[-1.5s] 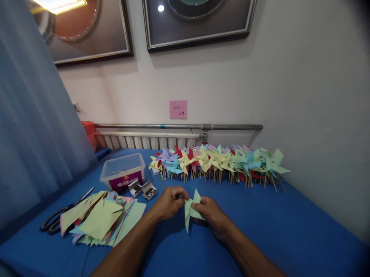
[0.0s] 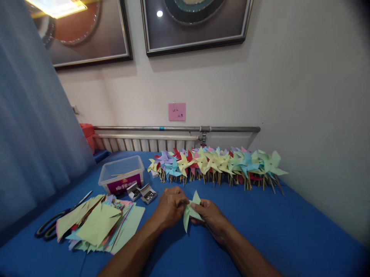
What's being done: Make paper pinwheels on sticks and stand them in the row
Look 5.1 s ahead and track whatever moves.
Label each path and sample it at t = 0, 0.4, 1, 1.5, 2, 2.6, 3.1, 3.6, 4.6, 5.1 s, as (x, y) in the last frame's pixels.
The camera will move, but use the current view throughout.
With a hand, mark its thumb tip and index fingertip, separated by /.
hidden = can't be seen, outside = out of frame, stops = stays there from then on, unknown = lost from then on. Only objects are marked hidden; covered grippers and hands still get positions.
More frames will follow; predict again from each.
left hand: (182, 203)/(190, 206) (184, 203)/(190, 206) (189, 207)/(188, 199) (192, 204)/(185, 193) (190, 203)/(185, 195) (193, 206)/(186, 198) (193, 207)/(185, 198) (187, 201)/(190, 193) (186, 200)/(193, 203) (186, 203)/(194, 205)
right hand: (187, 202)/(189, 208) (186, 203)/(190, 207) (188, 201)/(189, 203) (189, 199)/(189, 200) (187, 200)/(188, 202) (188, 201)/(188, 203) (185, 201)/(185, 203) (187, 199)/(189, 205) stops

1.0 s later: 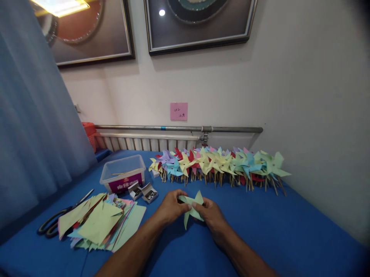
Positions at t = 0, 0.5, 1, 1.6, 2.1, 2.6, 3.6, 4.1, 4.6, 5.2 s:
left hand: (191, 207)/(189, 199) (194, 205)/(187, 193) (192, 204)/(187, 195) (194, 206)/(188, 198) (195, 207)/(187, 199) (189, 202)/(192, 194) (187, 201)/(194, 203) (188, 203)/(196, 205) (187, 204)/(190, 207) (186, 205)/(187, 204)

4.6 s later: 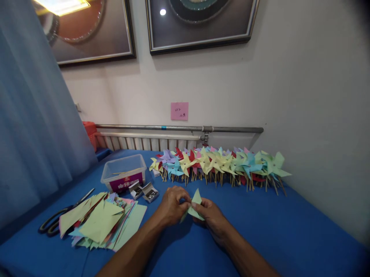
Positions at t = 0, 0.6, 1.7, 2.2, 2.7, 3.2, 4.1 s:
left hand: (187, 203)/(191, 206) (186, 204)/(188, 204) (188, 200)/(186, 202) (190, 202)/(188, 203) (190, 192)/(188, 196) (191, 202)/(188, 199) (191, 201)/(189, 198)
right hand: (190, 202)/(192, 207) (187, 204)/(189, 207) (187, 203)/(186, 203) (186, 204)/(187, 204) (190, 199)/(190, 202) stops

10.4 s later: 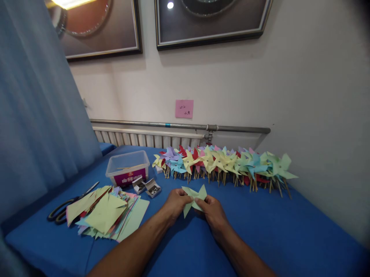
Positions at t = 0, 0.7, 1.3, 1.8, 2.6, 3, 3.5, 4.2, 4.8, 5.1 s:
light green paper pinwheel: (195, 199) (194, 201) (198, 198) (196, 199) (196, 199) (197, 199) (196, 199) (198, 198) (201, 194) (198, 197)
small metal thumbtack: hidden hidden hidden hidden hidden hidden hidden (186, 195) (194, 198) (195, 199)
left hand: (195, 198)/(192, 199) (197, 199)/(196, 198) (155, 185)/(155, 189) (154, 185)/(154, 186) (153, 183)/(152, 189) (153, 183)/(152, 189) (165, 192)/(165, 196) (186, 196)/(187, 198) (193, 197)/(193, 199) (195, 198)/(193, 200)
right hand: (192, 196)/(191, 196) (194, 197)/(192, 196) (198, 195)/(196, 195) (197, 197)/(194, 197) (197, 196)/(194, 197) (196, 196)/(194, 196) (197, 196)/(194, 196) (198, 195)/(196, 195) (200, 193)/(198, 191) (195, 195)/(192, 193)

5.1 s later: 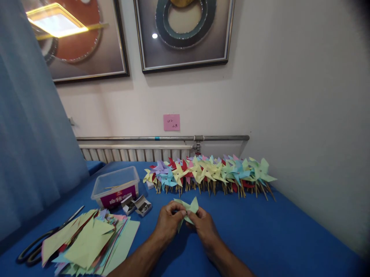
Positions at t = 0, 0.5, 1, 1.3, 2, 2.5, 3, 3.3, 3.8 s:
left hand: (185, 211)/(184, 214) (184, 211)/(184, 215) (184, 211)/(183, 214) (184, 212)/(183, 215) (183, 213)/(183, 215) (182, 213)/(182, 215) (183, 212)/(182, 214) (180, 205)/(177, 205) (188, 213)/(184, 212)

